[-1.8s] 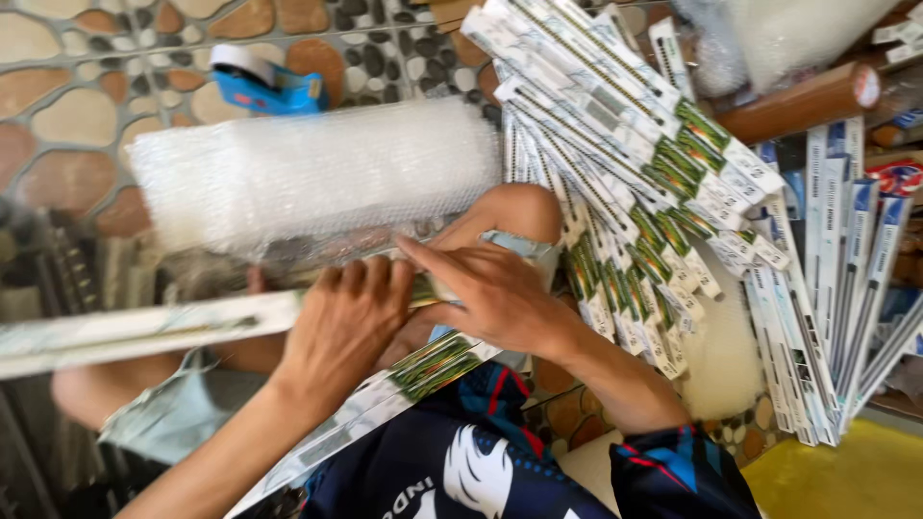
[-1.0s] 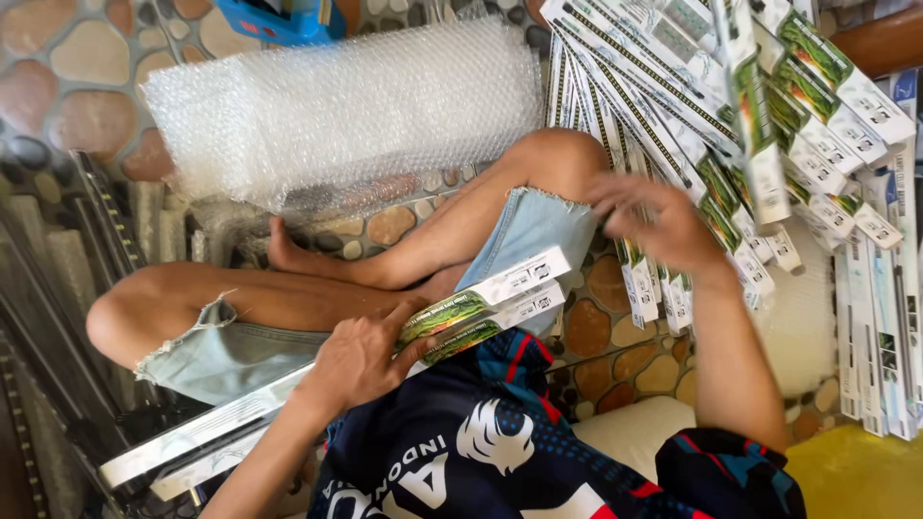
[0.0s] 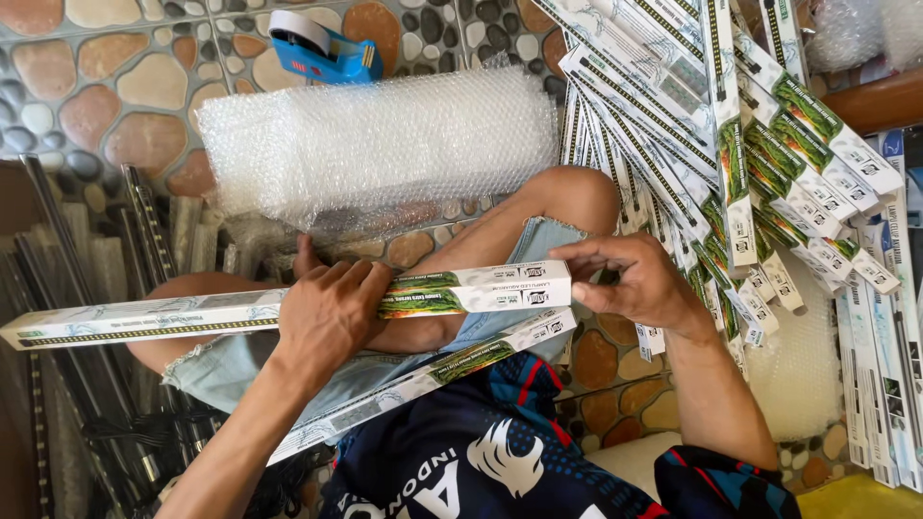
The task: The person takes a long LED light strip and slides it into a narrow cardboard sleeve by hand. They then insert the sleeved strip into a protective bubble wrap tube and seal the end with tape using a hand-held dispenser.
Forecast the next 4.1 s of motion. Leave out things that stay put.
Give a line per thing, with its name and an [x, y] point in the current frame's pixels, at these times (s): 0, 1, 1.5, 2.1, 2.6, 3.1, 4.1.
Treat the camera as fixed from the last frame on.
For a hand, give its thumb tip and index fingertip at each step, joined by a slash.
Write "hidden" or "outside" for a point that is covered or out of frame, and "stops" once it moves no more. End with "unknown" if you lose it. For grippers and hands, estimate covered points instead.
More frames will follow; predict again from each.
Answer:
long white and green cardboard sleeve: [296, 307] [317, 321] [318, 328] [321, 325] [307, 319] [320, 322] [294, 328]
left hand: [380, 301]/[379, 281] [383, 324]/[368, 308] [388, 335]/[369, 322] [373, 325]/[364, 308] [403, 321]/[383, 304] [432, 345]/[383, 298] [361, 336]/[341, 328]
right hand: [576, 291]/[556, 254] [581, 285]/[556, 291] [568, 296]/[557, 271] [570, 349]/[585, 305] [588, 294]/[593, 297] [572, 320]/[593, 313] [532, 373]/[537, 337]

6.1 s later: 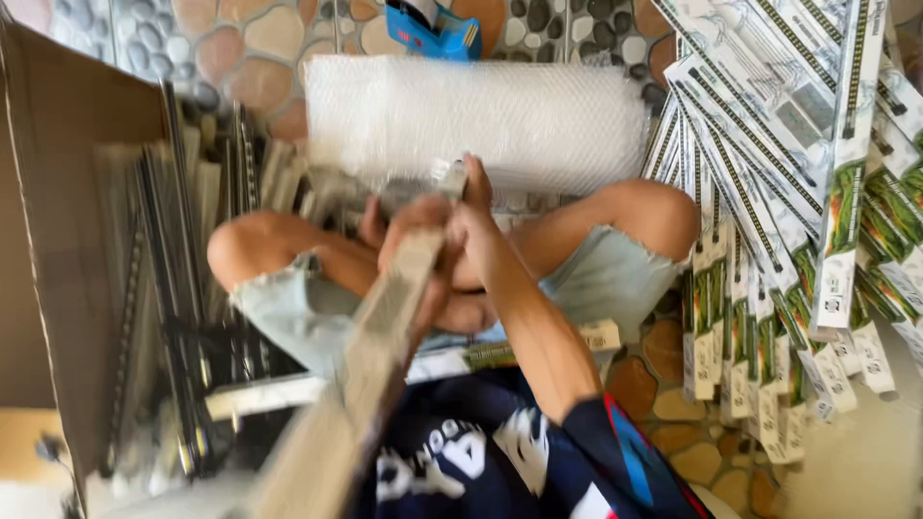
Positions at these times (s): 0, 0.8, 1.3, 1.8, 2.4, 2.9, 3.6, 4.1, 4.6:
long white and green cardboard sleeve: [382, 332] outside outside [25, 246] [814, 158] [912, 173] [882, 134] stops
long white and green cardboard sleeve: [418, 369] [418, 369] [418, 369] [418, 369] [410, 393] [414, 370] [341, 272] [339, 272] [344, 283]
black LED light strip with cord: hidden [367, 255] [288, 147] hidden hidden [149, 327] stops
left hand: [450, 213]/[424, 212] outside unknown
right hand: [467, 169]/[458, 177] [490, 237]/[482, 194] [442, 257]/[438, 247] [221, 487]/[210, 457] [848, 234]/[874, 207] [691, 276]/[678, 260] [624, 306]/[597, 270] [595, 302]/[590, 245] [608, 319]/[585, 278]

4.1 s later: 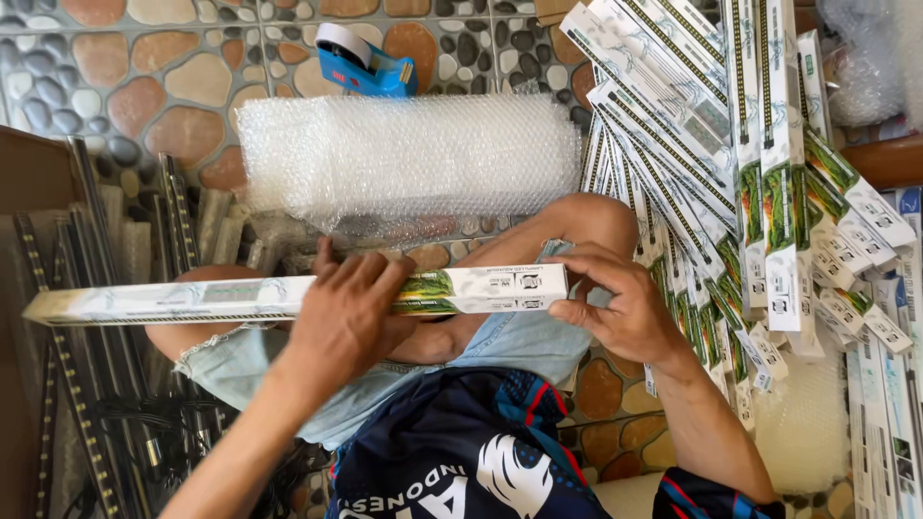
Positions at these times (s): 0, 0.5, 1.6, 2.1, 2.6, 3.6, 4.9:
long white and green cardboard sleeve: [296, 297] [302, 309] [319, 306] [323, 318] [328, 318] [256, 265] [718, 94]
left hand: [415, 329]/[406, 271] [391, 311]/[384, 298] [404, 334]/[365, 296] [382, 328]/[362, 303] [410, 344]/[376, 305] [370, 282]/[376, 261] [676, 175]/[717, 168]
right hand: [556, 308]/[548, 255] [570, 324]/[547, 287] [560, 353]/[559, 321] [566, 333]/[558, 314] [557, 349]/[564, 345] unknown

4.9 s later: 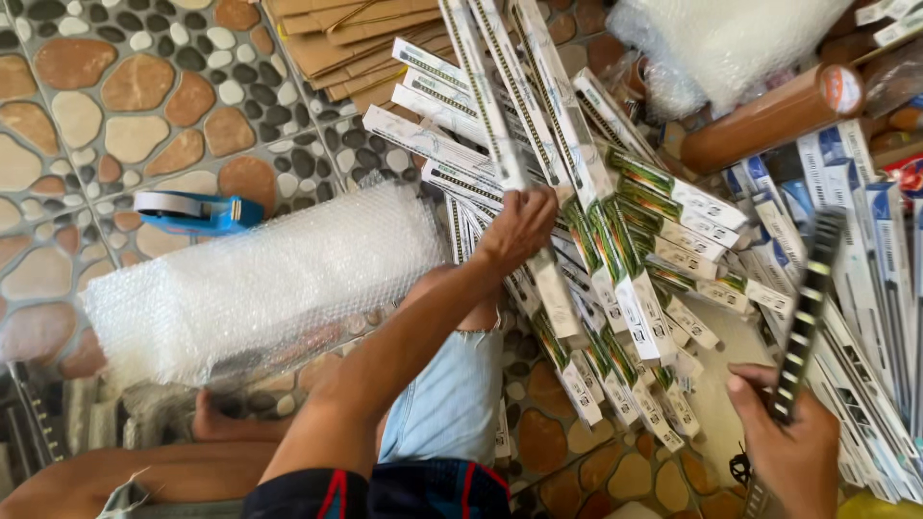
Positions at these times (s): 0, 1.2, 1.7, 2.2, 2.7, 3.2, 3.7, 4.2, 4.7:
long white and green cardboard sleeve: [505, 151] hidden hidden hidden [551, 154] stops
black LED light strip with cord: [798, 346] [327, 398] [202, 428] [268, 286] [269, 289] [270, 290] [277, 290] [283, 283] [279, 277]
left hand: [524, 217]/[557, 200] outside/[225, 496] outside outside [275, 310]/[253, 284] [258, 298]/[264, 287] [296, 315]/[262, 288] [277, 291]/[274, 287] [261, 292]/[258, 285]
right hand: [735, 390]/[734, 376] [326, 387]/[343, 323] [225, 383]/[215, 383] [305, 281]/[287, 266] [299, 286]/[298, 271] [299, 286]/[300, 273] [328, 295]/[327, 284] [319, 261]/[325, 259] [355, 259]/[349, 248]

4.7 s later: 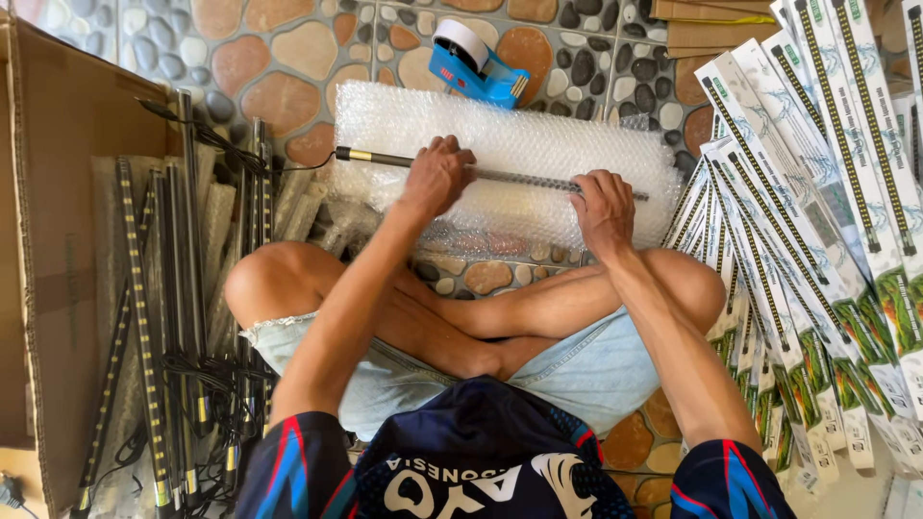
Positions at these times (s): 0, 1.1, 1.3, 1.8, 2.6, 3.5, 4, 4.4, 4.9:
black LED light strip with cord: [490, 174] [488, 172] [482, 178] [488, 163] [491, 148] [390, 266] [426, 233] [430, 227] [421, 184]
clear bubble wrap sheet: [493, 167] [491, 168] [490, 172] [494, 159] [492, 144] [387, 262] [422, 226] [426, 220] [413, 173]
left hand: [463, 178]/[464, 170] [475, 181]/[457, 163] [479, 190]/[454, 170] [486, 162]/[456, 149] [495, 166]/[492, 147] [405, 278]/[400, 277] [446, 237]/[440, 247] [453, 229]/[448, 240] [449, 225]/[434, 238]
right hand: [571, 197]/[575, 185] [565, 195]/[580, 180] [564, 202]/[583, 190] [539, 192]/[540, 179] [521, 171]/[545, 150] [512, 82]/[524, 59] [513, 94]/[514, 93] [511, 95]/[517, 93] [481, 109]/[496, 83]

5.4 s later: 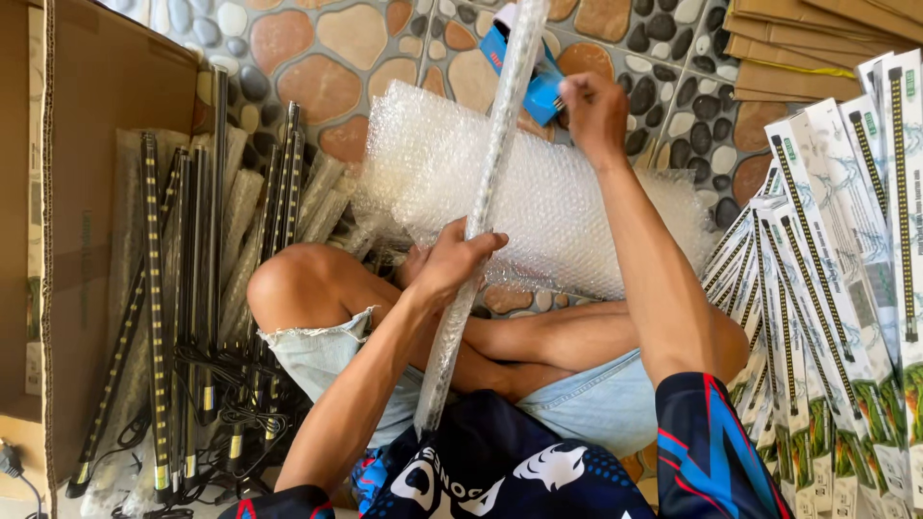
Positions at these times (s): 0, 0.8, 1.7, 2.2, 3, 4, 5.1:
black LED light strip with cord: [156, 310] [156, 310] [156, 310] [156, 310] [156, 310] [156, 310] [632, 482]
black LED light strip with cord: [483, 216] [501, 206] [437, 160] [452, 198] [319, 297] [96, 323] [92, 452]
clear bubble wrap sheet: [483, 216] [501, 206] [437, 160] [452, 198] [319, 297] [96, 323] [92, 452]
left hand: [504, 236]/[502, 232] [519, 232]/[511, 240] [470, 131]/[457, 154] [491, 161]/[480, 189] [318, 362]/[293, 330] [114, 341]/[111, 335] outside/[392, 474]
right hand: [559, 85]/[565, 85] [500, 197]/[520, 172] [579, 122]/[590, 121] [464, 284]/[485, 272] [379, 430]/[385, 401] [486, 337]/[490, 334] [672, 436]/[688, 434]

